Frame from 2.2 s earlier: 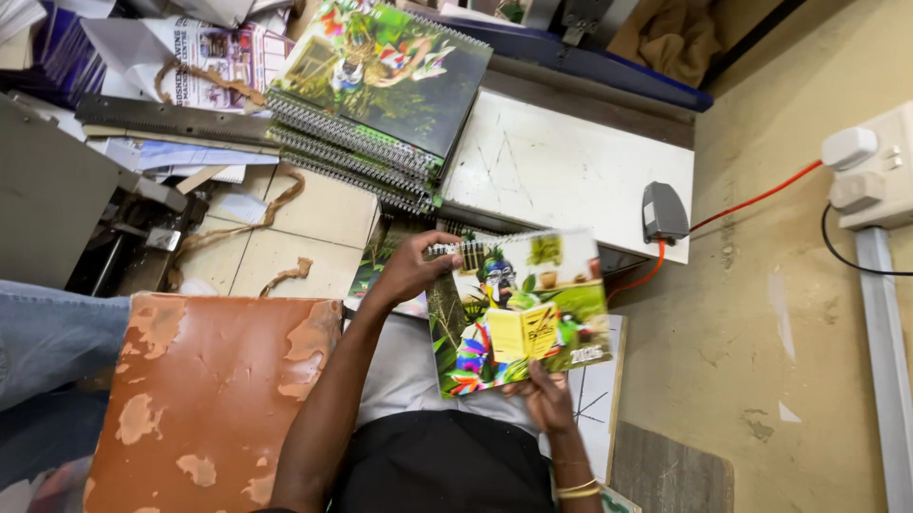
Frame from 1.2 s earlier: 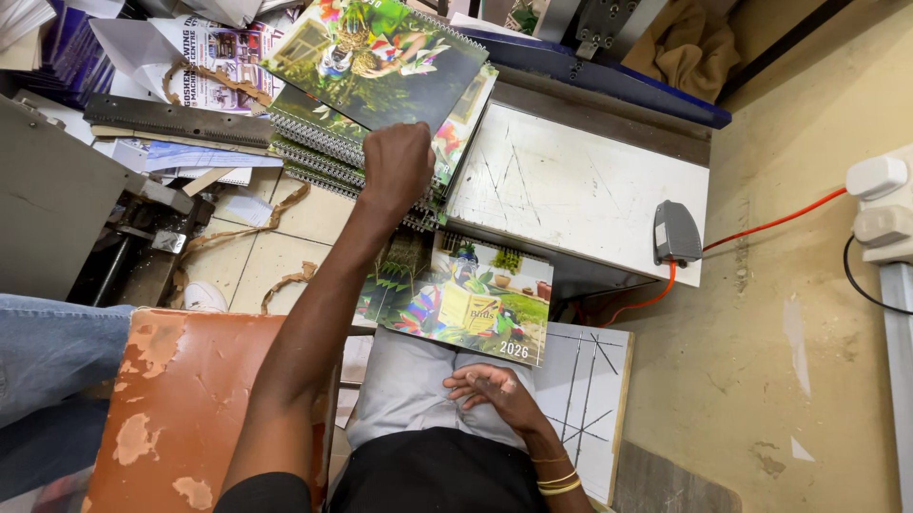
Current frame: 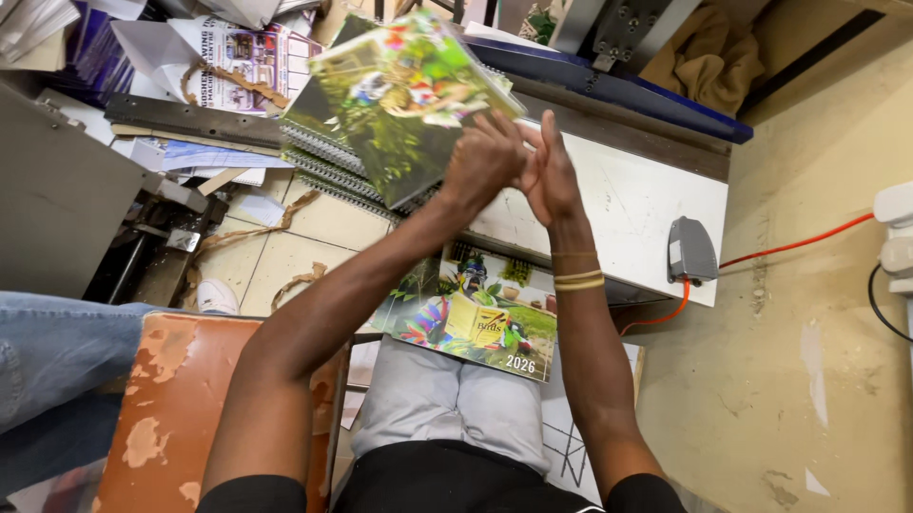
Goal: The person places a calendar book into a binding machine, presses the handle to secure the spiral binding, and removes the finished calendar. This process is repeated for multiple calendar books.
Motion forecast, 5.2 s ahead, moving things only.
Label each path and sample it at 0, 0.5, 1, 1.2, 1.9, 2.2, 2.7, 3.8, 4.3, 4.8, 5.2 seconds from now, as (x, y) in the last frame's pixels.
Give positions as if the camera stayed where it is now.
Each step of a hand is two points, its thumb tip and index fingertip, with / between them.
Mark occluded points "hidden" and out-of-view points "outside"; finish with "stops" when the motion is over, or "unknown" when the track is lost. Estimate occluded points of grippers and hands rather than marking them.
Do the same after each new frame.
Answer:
spiral-bound 2026 calendar: (414, 107) (574, 90) (651, 161) (666, 153) (619, 146) (630, 177) (618, 183) (573, 148) (570, 142) (575, 142) (568, 137)
left hand: (496, 134)/(497, 114) (522, 48)/outside (644, 122)/(609, 125) (637, 146)/(622, 154) (606, 117)/(681, 86) (601, 129)/(604, 145) (580, 132)/(591, 138) (537, 128)/(550, 118) (543, 120)/(545, 93) (545, 111)/(543, 86) (538, 197)/(547, 167)
right hand: (547, 122)/(502, 128) (677, 83)/(679, 69) (770, 140)/(792, 124) (680, 150)/(655, 151) (694, 140)/(679, 138) (671, 163)/(649, 151) (662, 171)/(672, 172) (607, 121)/(606, 129) (581, 117)/(590, 107) (572, 121)/(598, 102) (568, 124)/(593, 105)

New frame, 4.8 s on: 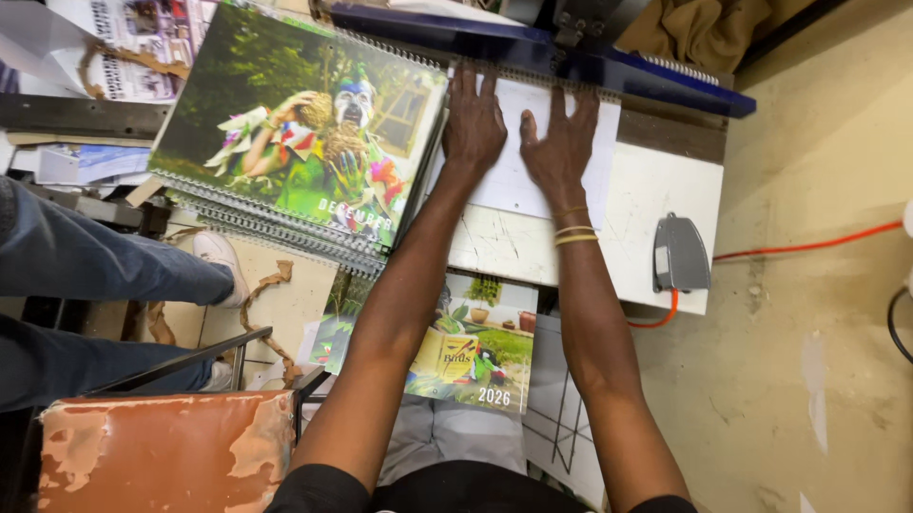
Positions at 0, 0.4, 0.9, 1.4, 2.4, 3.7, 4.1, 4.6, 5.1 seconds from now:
left hand: (493, 98)/(488, 65) (494, 206)/(501, 169) (495, 205)/(501, 179) (494, 203)/(503, 177) (497, 205)/(502, 186) (487, 196)/(491, 192) (484, 198)/(490, 192) (482, 200)/(490, 193) (490, 202)/(497, 193)
right hand: (525, 111)/(556, 81) (520, 117)/(551, 86) (500, 252)/(519, 223) (657, 217)/(684, 205) (522, 190)/(515, 183) (516, 212)/(495, 189) (623, 202)/(638, 191) (662, 208)/(683, 198) (558, 207)/(555, 177)

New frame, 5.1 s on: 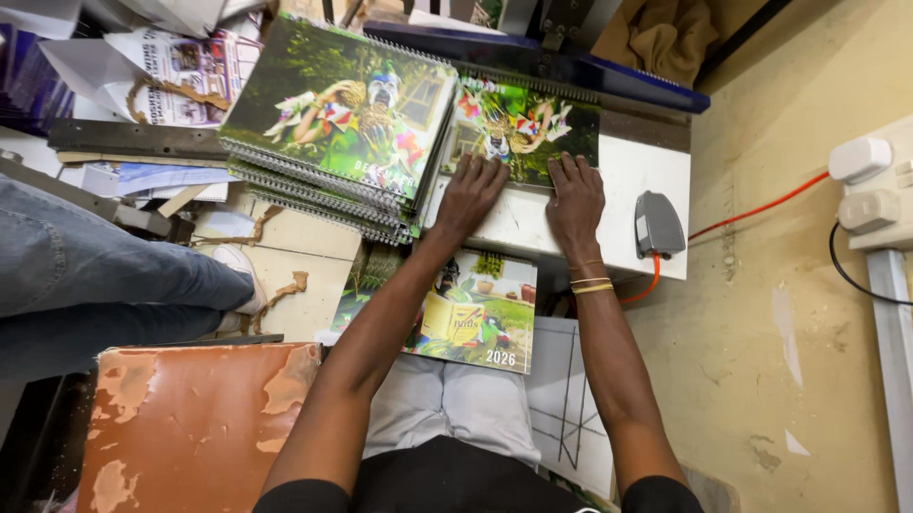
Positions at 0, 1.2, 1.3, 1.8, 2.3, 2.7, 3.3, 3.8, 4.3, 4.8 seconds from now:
spiral-bound 2026 calendar: (521, 135) (517, 232) (518, 234) (509, 226) (573, 219) (612, 312) (462, 324) (451, 311) stops
spiral-bound 2026 calendar: (340, 108) (340, 108) (340, 108) (340, 108) (340, 108) (340, 108) (340, 108) (341, 111) (328, 104) (318, 107)
left hand: (499, 176)/(505, 168) (528, 318)/(543, 289) (534, 317)/(543, 284) (553, 298)/(538, 282) (391, 219)/(372, 184) (515, 362)/(515, 326) (376, 200)/(381, 189) (365, 173)/(372, 173) (369, 165)/(371, 169) (363, 168)/(359, 173)
right hand: (557, 186)/(553, 159) (584, 275)/(547, 264) (577, 279)/(547, 269) (567, 267)/(538, 261) (608, 314)/(608, 298) (581, 391)/(572, 359) (429, 386)/(418, 385) (402, 330)/(398, 303) (423, 200)/(418, 170) (417, 178)/(415, 163)

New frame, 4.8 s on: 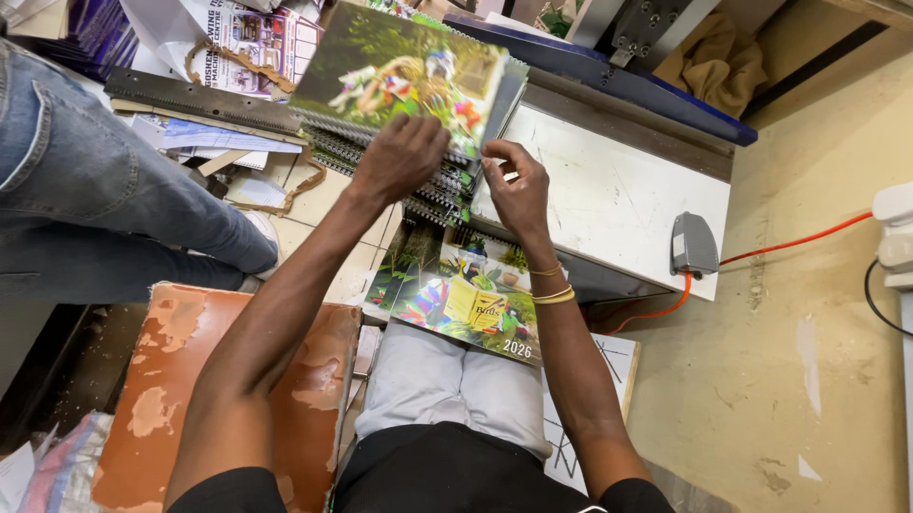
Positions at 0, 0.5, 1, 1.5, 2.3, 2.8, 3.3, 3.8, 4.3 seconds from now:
spiral-bound 2026 calendar: (399, 78) (407, 90) (410, 94) (504, 116) (636, 181) (641, 187) (588, 194) (574, 147) (577, 138)
left hand: (440, 139)/(435, 143) (455, 151)/(450, 154) (467, 159)/(460, 167) (431, 114)/(439, 101) (629, 148)/(647, 130) (625, 145)/(632, 147) (567, 120)/(567, 122) (556, 122)/(567, 96) (571, 102)/(564, 76)
right hand: (487, 157)/(488, 142) (487, 169)/(486, 152) (478, 177)/(475, 166) (588, 126)/(586, 123) (717, 179)/(720, 184) (715, 190)/(723, 193) (635, 145)/(634, 147) (629, 105)/(628, 115) (595, 108)/(608, 93)

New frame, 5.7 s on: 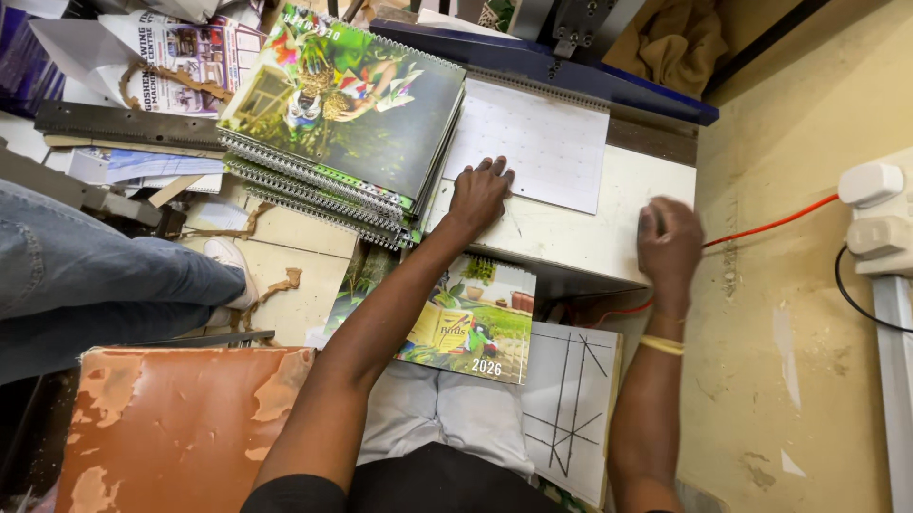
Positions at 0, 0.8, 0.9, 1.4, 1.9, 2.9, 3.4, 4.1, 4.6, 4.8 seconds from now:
spiral-bound 2026 calendar: (528, 143) (533, 141) (530, 140) (572, 168) (536, 149) (526, 141) (527, 142) (589, 164) (509, 250) (520, 241)
left hand: (506, 195)/(511, 178) (506, 195)/(512, 175) (506, 190)/(512, 173) (511, 201)/(512, 191) (506, 228)/(516, 221) (488, 180)/(491, 182) (487, 183)/(492, 183) (541, 244)/(554, 236) (542, 341)/(543, 293) (571, 291)/(536, 251)
right hand: (637, 213)/(645, 205) (662, 212)/(667, 205) (609, 224)/(600, 215) (577, 213)/(579, 218) (527, 185)/(518, 170) (659, 197)/(677, 187) (663, 203)/(674, 194) (642, 232)/(637, 219) (572, 281)/(547, 272) (608, 286)/(552, 253)

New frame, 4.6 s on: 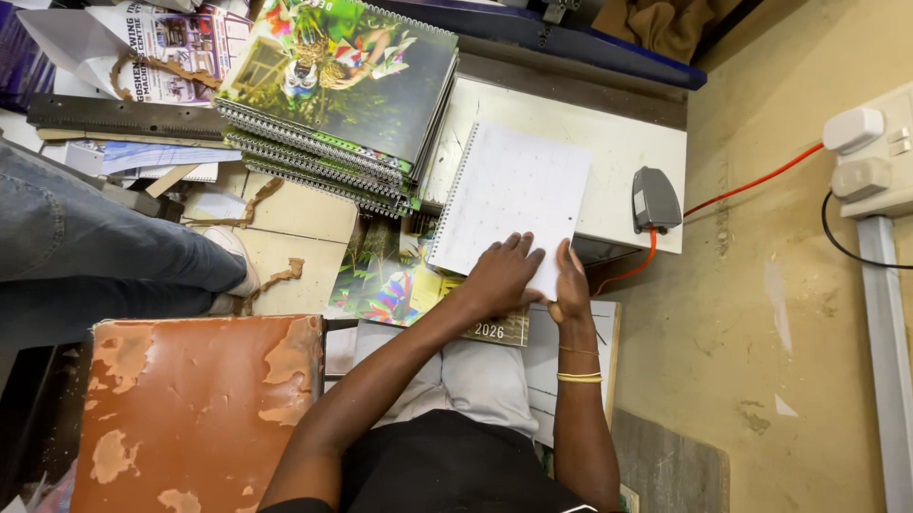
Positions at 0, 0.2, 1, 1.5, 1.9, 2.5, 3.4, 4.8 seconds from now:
spiral-bound 2026 calendar: (511, 207) (520, 194) (501, 211) (721, 200) (539, 215) (471, 313) (455, 289) (455, 289)
spiral-bound 2026 calendar: (340, 71) (340, 71) (340, 71) (340, 71) (340, 71) (340, 71) (334, 62) (372, 147)
left hand: (544, 296)/(544, 251) (571, 241)/(537, 208) (465, 226)/(488, 196) (546, 365)/(560, 262) (473, 219)/(466, 219) (384, 204)/(381, 190) (480, 34)/outside (513, 236)/(517, 233)
right hand: (572, 237)/(548, 232) (607, 236)/(552, 209) (546, 241)/(554, 204) (679, 307)/(695, 296) (543, 312)/(530, 321) (469, 363)/(452, 373) (449, 224)/(433, 233) (467, 151)/(467, 147)

